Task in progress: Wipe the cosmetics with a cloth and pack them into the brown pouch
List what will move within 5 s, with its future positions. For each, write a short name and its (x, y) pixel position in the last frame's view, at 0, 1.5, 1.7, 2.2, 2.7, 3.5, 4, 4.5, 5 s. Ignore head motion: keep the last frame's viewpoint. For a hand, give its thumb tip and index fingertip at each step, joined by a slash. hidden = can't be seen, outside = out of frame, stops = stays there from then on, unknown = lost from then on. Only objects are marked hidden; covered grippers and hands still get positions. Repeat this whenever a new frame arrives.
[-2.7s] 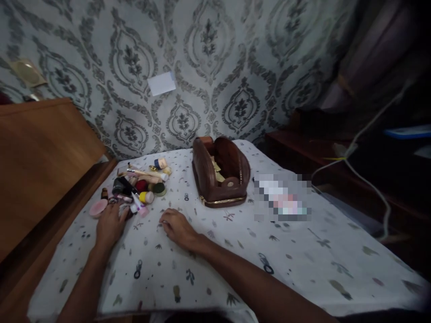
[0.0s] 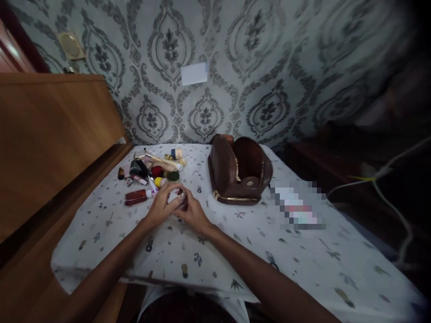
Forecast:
round pink-lidded cosmetic jar: (178, 199) (179, 195) (178, 198) (176, 200) (181, 198) (185, 193) (183, 195) (181, 197) (181, 199)
left hand: (178, 195)/(182, 187) (178, 188)/(177, 186) (177, 188)/(176, 190) (172, 185)/(173, 191) (175, 191)/(177, 185) (176, 190)/(176, 180) (179, 193)/(178, 184) stops
right hand: (171, 210)/(177, 186) (176, 207)/(184, 184) (173, 210)/(182, 188) (173, 210)/(180, 188) (175, 208)/(181, 190) (179, 200)/(188, 185) (180, 203)/(186, 187) (182, 205)/(186, 186) (183, 205)/(186, 186)

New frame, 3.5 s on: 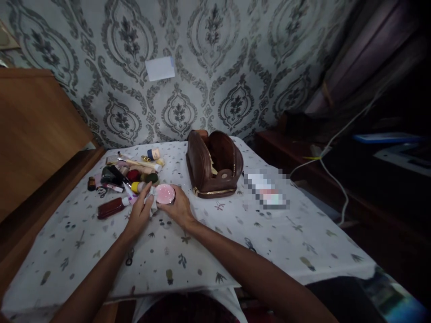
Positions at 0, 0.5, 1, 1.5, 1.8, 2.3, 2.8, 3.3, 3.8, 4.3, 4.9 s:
round pink-lidded cosmetic jar: (165, 195) (164, 197) (164, 198) (164, 198) (163, 199) (165, 199) (163, 201) (167, 199) (165, 205) (162, 205) (164, 197)
white wiping cloth: (152, 198) (153, 199) (154, 199) hidden hidden hidden (159, 199) (158, 198) (163, 203) (151, 196) (152, 198)
left hand: (152, 194)/(153, 183) (156, 197)/(156, 187) (157, 198)/(158, 190) (157, 198)/(159, 189) (155, 199)/(159, 189) (156, 204)/(162, 190) (161, 200)/(165, 195) (157, 198)/(159, 187) (165, 206)/(165, 186) (156, 195)/(154, 185) (160, 197)/(158, 189)
right hand: (158, 204)/(166, 186) (159, 207)/(165, 189) (162, 208)/(165, 187) (164, 208)/(165, 188) (163, 208)/(164, 187) (162, 206)/(167, 182) (159, 211)/(162, 181) (160, 209)/(168, 180) (163, 211)/(163, 181) (154, 216)/(162, 182) (158, 208)/(165, 181)

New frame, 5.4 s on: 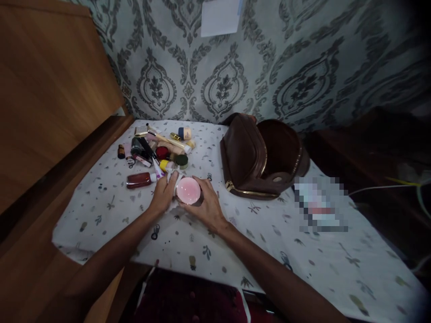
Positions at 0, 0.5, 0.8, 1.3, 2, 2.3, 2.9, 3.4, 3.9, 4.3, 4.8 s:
round pink-lidded cosmetic jar: (189, 191) (198, 188) (197, 189) (186, 190) (185, 193) (188, 188) (206, 183) (197, 181) (204, 185) (205, 187) (193, 190)
white wiping cloth: (175, 182) (189, 187) (189, 189) (174, 188) (180, 184) (176, 185) (187, 193) (182, 188) (186, 191) (195, 189) (188, 182)
left hand: (178, 171)/(179, 185) (197, 191)/(190, 175) (196, 189)/(190, 176) (177, 173)/(179, 172) (176, 173)/(189, 172) (178, 173)/(183, 168) (188, 184)/(194, 180) (184, 182)/(183, 178) (186, 187)/(190, 180) (186, 192)/(198, 186) (180, 185)/(191, 177)
right hand: (181, 202)/(190, 176) (184, 201)/(192, 175) (183, 205)/(189, 176) (182, 205)/(184, 176) (189, 194)/(183, 184) (197, 187)/(188, 180) (194, 186)/(206, 173) (200, 182)/(202, 169) (191, 188)/(203, 167) (192, 190)/(203, 169) (189, 199)/(191, 174)

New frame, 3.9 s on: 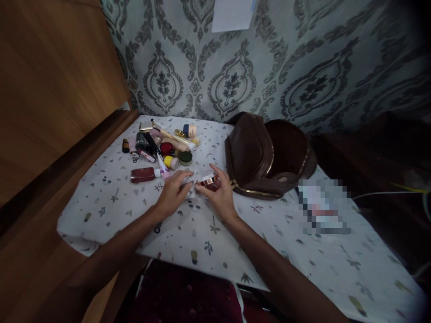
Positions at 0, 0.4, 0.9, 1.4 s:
round pink-lidded cosmetic jar: (208, 182) (209, 184) (197, 186) (240, 140)
white wiping cloth: (191, 187) (200, 185) (192, 178) (189, 185)
left hand: (191, 183)/(195, 176) (191, 188)/(203, 183) (185, 181)/(196, 173) (189, 179)/(194, 171)
right hand: (195, 185)/(208, 164) (196, 187)/(208, 166) (193, 195)/(195, 171) (259, 149)/(268, 126)

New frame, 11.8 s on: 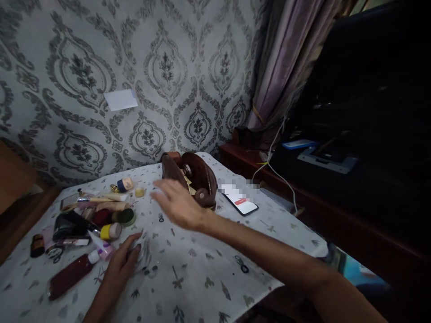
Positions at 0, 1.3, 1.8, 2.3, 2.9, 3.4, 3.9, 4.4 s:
white wiping cloth: (143, 251) hidden hidden hidden hidden (161, 258) (137, 245) hidden
shiny rectangular cosmetic case: hidden (48, 208) (55, 200) (31, 192) (138, 258) (138, 254) (137, 263) (139, 264)
right hand: (160, 198)/(152, 192) (134, 231)/(132, 231) (135, 230)/(132, 230) (133, 232)/(131, 230) (151, 269)/(147, 227) (155, 269)/(149, 232) (152, 272)/(149, 233) (151, 270)/(148, 233)

